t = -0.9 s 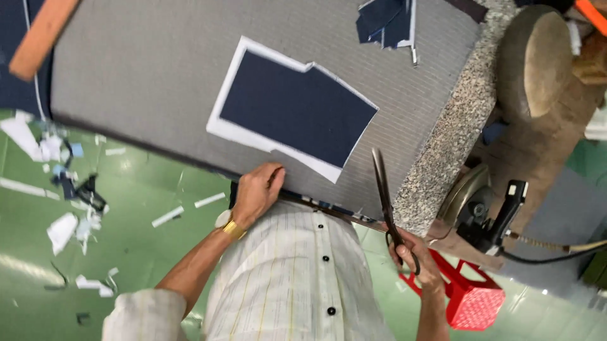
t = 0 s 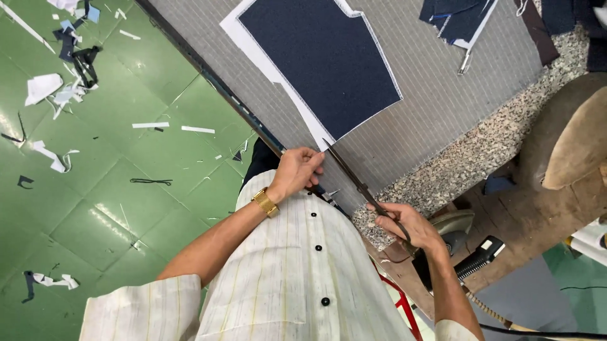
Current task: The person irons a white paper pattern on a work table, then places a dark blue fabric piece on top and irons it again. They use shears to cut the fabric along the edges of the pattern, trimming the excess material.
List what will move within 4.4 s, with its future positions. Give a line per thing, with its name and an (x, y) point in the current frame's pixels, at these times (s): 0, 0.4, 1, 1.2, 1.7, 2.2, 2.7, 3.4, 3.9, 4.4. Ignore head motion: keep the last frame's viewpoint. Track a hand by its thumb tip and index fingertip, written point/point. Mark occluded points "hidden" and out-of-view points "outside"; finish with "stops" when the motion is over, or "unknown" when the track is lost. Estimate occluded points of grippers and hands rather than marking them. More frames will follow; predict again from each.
large dark metal shears: (365, 192) (364, 188) (363, 184) (362, 184) (362, 184) (351, 168) (345, 159) (330, 141) (328, 138) (326, 132)
narrow white paper strip: (308, 123) (309, 119) (308, 120) (306, 118) (307, 119) (310, 123) (310, 125) (302, 139) hidden hidden
left hand: (324, 156)/(322, 163) (327, 148)/(326, 155) (325, 149)/(325, 156) (325, 149)/(325, 156) (325, 149)/(325, 155) (325, 149)/(325, 155) (324, 151)/(324, 156) (311, 165)/(312, 167) (237, 156)/(236, 158) (272, 81)/(278, 87)
right hand: (377, 220)/(371, 208) (374, 215)/(370, 202) (371, 211)/(368, 198) (371, 209)/(368, 198) (370, 208)/(367, 198) (361, 193)/(359, 188) (354, 177)/(348, 178) (340, 154)/(337, 164) (340, 156)/(339, 166) (336, 150)/(336, 158)

